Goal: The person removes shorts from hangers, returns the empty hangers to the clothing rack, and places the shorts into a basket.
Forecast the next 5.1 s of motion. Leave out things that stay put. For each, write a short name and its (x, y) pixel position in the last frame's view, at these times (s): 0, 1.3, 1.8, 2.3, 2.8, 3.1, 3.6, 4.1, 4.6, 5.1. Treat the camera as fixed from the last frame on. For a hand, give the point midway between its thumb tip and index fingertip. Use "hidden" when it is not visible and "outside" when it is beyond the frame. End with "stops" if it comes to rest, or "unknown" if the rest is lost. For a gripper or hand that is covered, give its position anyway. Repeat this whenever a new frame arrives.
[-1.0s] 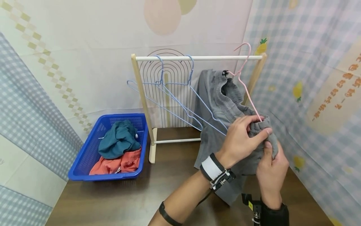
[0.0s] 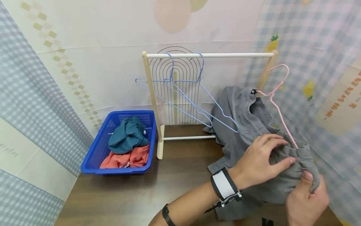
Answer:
gray shorts: (257, 141) (274, 189) (275, 192) (258, 181) (232, 176) (221, 170) (213, 173) (198, 176) (198, 175) (201, 173)
pink hanger: (276, 110) (267, 140) (262, 148) (240, 144) (210, 138) (198, 136) (197, 140) (202, 146) stops
left hand: (290, 151) (240, 142) (225, 138) (205, 141) (179, 143) (168, 144) (169, 149) (170, 154) (166, 153) (156, 152)

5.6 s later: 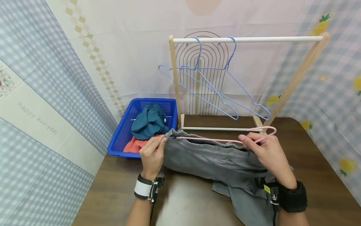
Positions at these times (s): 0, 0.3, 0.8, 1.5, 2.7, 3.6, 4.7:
gray shorts: (226, 166) (225, 164) (222, 166) (221, 169) (211, 162) stops
pink hanger: (226, 141) (222, 134) (219, 132) (217, 123) (214, 114) (272, 134) (269, 146)
left hand: (168, 137) (166, 133) (173, 133) (185, 137) (209, 131) (255, 139) (265, 151)
right hand: (244, 143) (249, 141) (246, 135) (241, 130) (236, 124) (257, 160) (266, 154)

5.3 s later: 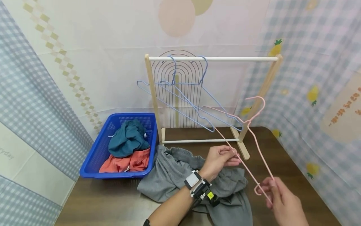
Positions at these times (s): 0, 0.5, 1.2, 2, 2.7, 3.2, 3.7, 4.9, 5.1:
pink hanger: (245, 144) (253, 131) (234, 103) (221, 101) stops
left hand: (238, 152) (247, 144) (253, 135) (250, 134) (244, 142) (238, 149) (212, 150) (166, 157) (167, 158)
right hand: (265, 182) (284, 161) (270, 129) (256, 117) (263, 123) (268, 133) (245, 153) (218, 176) (217, 174)

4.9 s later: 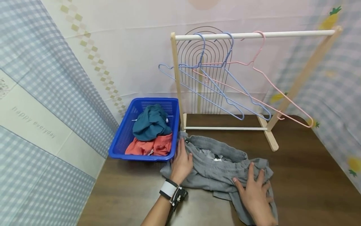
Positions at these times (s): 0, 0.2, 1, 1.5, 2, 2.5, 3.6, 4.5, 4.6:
gray shorts: (220, 171) (215, 169) (205, 165) (200, 165) (196, 164) (183, 150) (146, 114) (148, 124) (148, 124)
left hand: (188, 145) (189, 146) (189, 152) (192, 154) (193, 150) (186, 141) (149, 109) (158, 131) (158, 132)
right hand: (243, 168) (242, 165) (222, 160) (216, 155) (213, 156) (205, 144) (162, 111) (164, 132) (165, 132)

